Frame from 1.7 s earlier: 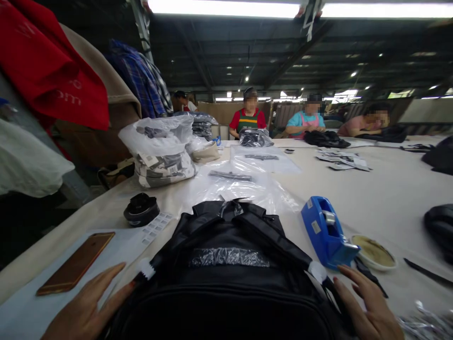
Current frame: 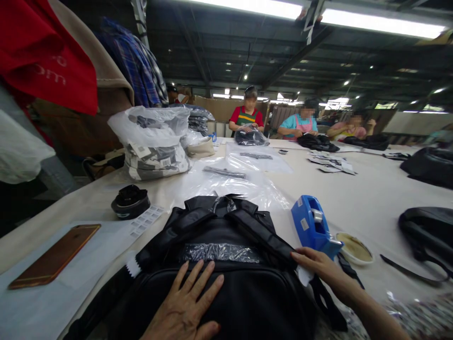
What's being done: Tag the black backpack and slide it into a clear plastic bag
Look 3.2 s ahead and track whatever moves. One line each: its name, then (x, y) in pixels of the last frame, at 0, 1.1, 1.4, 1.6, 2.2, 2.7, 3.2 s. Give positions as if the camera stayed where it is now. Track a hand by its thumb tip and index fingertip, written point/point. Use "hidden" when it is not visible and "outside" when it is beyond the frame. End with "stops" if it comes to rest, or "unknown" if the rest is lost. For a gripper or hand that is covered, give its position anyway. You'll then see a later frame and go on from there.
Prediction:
black backpack: (221, 274) (209, 272) (207, 271) (207, 271) (216, 273) (216, 273) (217, 260)
left hand: (213, 320)/(224, 280) (214, 327)/(225, 279) (161, 259)/(165, 239) (144, 251)/(143, 251) (171, 264)/(162, 271) (219, 207)/(214, 202) (244, 246)/(246, 232)
right hand: (292, 248)/(291, 253) (245, 301)/(237, 261) (243, 300)/(238, 264) stops

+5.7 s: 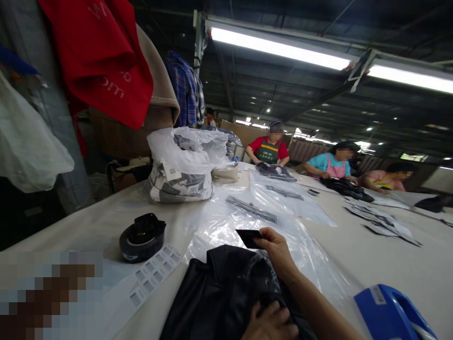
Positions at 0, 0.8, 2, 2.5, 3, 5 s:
black backpack: (237, 312) outside stops
white and black hang tags: (250, 238) (259, 287) (261, 292) (267, 298) (263, 292) (267, 311)
left hand: outside/(300, 334) (255, 285)/(260, 279) (251, 280)/(259, 288) (262, 288)/(263, 294) (255, 278)/(258, 288) (240, 323)/(247, 279)
right hand: (255, 238)/(258, 239) (280, 267)/(277, 258) (278, 309)/(265, 310) (275, 337)/(264, 311) (285, 313)/(264, 306) outside

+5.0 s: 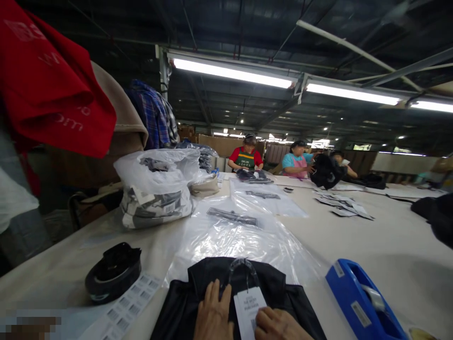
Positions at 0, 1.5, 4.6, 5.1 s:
black backpack: (239, 319) outside (242, 307) (234, 287)
white and black hang tags: (251, 312) (247, 318) (241, 314) hidden
left hand: (223, 331)/(229, 285) outside/(250, 311) (246, 262)/(242, 268) (254, 269)/(246, 268)
right hand: (256, 339)/outside (276, 294)/(267, 288) unknown

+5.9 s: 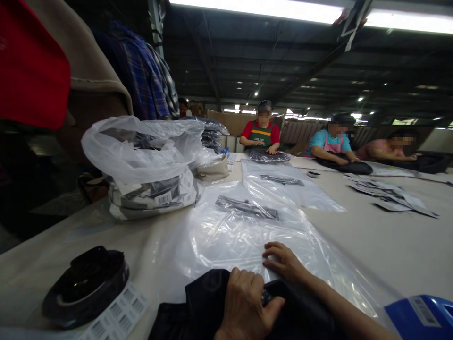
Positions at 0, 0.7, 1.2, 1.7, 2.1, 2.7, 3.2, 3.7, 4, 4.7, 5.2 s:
black backpack: (248, 321) (247, 322) (250, 322) (250, 323) (254, 322) (261, 312) (260, 323) (260, 310) (255, 308) (242, 315) outside
left hand: (277, 295)/(264, 295) (271, 291)/(263, 281) (267, 289)/(260, 279) (265, 290)/(260, 274) (266, 294)/(262, 283) (263, 288)/(258, 271) (264, 289)/(264, 274) (263, 289)/(255, 264) (263, 290)/(260, 272) (271, 291)/(251, 264) (231, 263)/(234, 254)
right hand: (263, 261)/(262, 257) (266, 247)/(268, 253) (266, 246)/(266, 252) (261, 260)/(256, 252) (260, 259)/(263, 266) (262, 260)/(263, 265) (267, 254)/(263, 262) (267, 251)/(262, 257) (267, 253)/(261, 254) (265, 259)/(260, 256) (269, 267)/(260, 268)

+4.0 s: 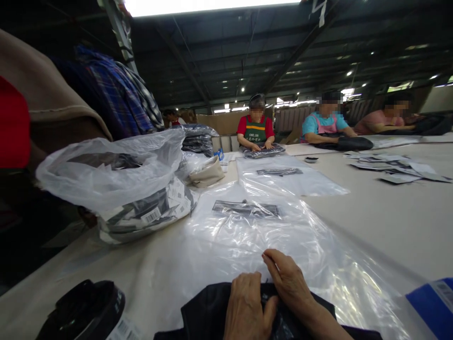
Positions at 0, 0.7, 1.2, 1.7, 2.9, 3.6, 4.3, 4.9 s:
black backpack: (258, 323) (252, 328) outside stops
clear plastic bag: (249, 232) (246, 236) (244, 237) (249, 242) (251, 244) (251, 246) (252, 246) (251, 252)
left hand: (268, 299)/(263, 278) (276, 298)/(253, 270) (229, 275)/(232, 264) (183, 263)/(184, 258) (145, 321)/(151, 330) (149, 298)/(150, 307) (157, 320)/(154, 324) outside
right hand: (266, 257)/(261, 258) (264, 264)/(259, 262) (269, 273)/(260, 275) (290, 295)/(276, 292) (392, 328)/(373, 307) (381, 330)/(381, 317) outside/(392, 332) outside

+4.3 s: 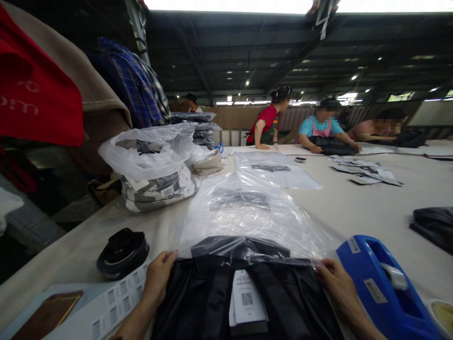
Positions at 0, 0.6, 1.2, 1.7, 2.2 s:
clear plastic bag: (242, 213) (241, 217) (242, 215) (244, 231) (243, 234)
left hand: (178, 252)/(174, 256) (172, 269)/(163, 275) (170, 264)/(160, 282) (155, 305)/(145, 325) (173, 285)/(171, 286)
right hand: (316, 263)/(318, 262) (315, 279)/(328, 285) (320, 268)/(331, 284) (338, 310)/(352, 327) (325, 308)/(320, 299)

